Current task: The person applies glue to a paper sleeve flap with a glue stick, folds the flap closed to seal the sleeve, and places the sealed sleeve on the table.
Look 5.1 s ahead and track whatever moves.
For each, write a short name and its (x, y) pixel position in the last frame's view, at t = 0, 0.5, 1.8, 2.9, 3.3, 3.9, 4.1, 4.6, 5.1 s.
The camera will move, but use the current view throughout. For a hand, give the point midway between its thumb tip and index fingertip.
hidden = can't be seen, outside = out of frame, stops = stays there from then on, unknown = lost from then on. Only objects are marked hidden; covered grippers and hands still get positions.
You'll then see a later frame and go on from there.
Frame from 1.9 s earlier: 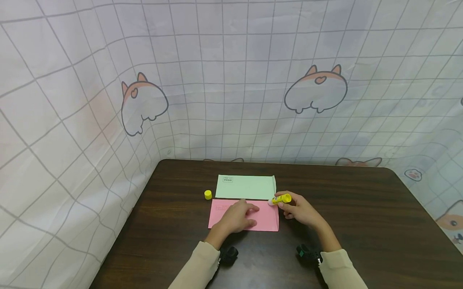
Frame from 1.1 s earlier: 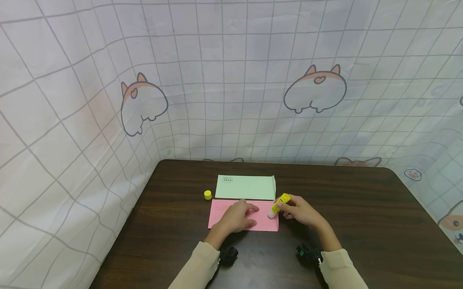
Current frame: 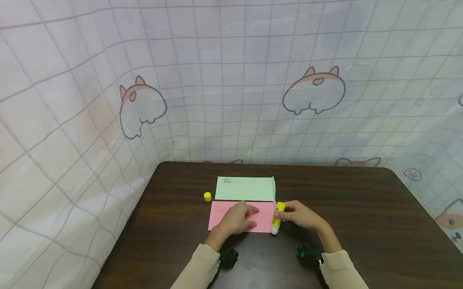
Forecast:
yellow glue stick: (278, 218) (278, 218) (279, 204) (280, 202) (280, 202) (288, 192) (291, 192) (297, 193) (298, 193)
left hand: (256, 215) (256, 215) (256, 215) (256, 215) (256, 215) (256, 215) (256, 214) (265, 211) (279, 214)
right hand: (273, 214) (273, 214) (274, 203) (274, 201) (274, 200) (283, 189) (287, 187) (296, 188) (296, 189)

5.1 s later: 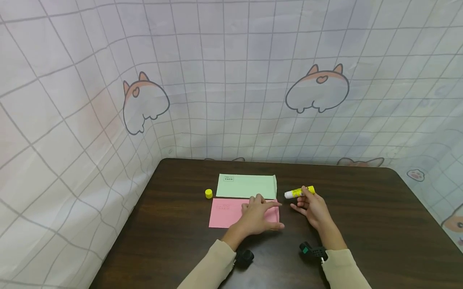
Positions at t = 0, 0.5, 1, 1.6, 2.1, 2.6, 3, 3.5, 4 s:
left hand: (280, 212) (280, 215) (276, 214) (274, 211) (274, 212) (273, 218) (273, 220) (273, 219) (272, 214)

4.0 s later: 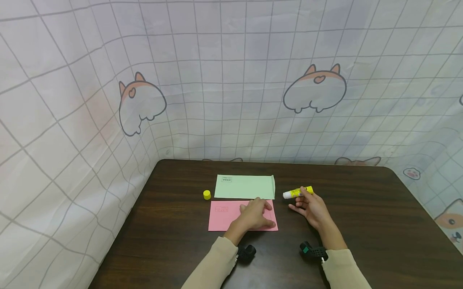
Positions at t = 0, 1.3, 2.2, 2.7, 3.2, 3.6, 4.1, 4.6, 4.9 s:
yellow glue stick: (298, 193) (298, 192) (291, 178) (283, 171) (280, 171) stops
left hand: (271, 215) (272, 212) (264, 190) (260, 185) stops
right hand: (296, 188) (296, 187) (291, 174) (282, 168) (277, 167) stops

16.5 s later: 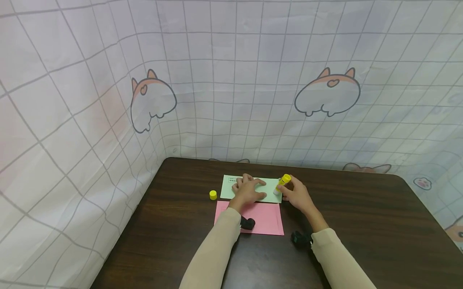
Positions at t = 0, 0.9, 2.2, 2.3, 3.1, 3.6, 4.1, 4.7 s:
yellow glue stick: (283, 183) (283, 181) (284, 181) (285, 182) (284, 186) (284, 189) (288, 190) (295, 188)
right hand: (277, 182) (277, 180) (278, 180) (278, 180) (277, 184) (278, 186) (283, 185) (290, 183)

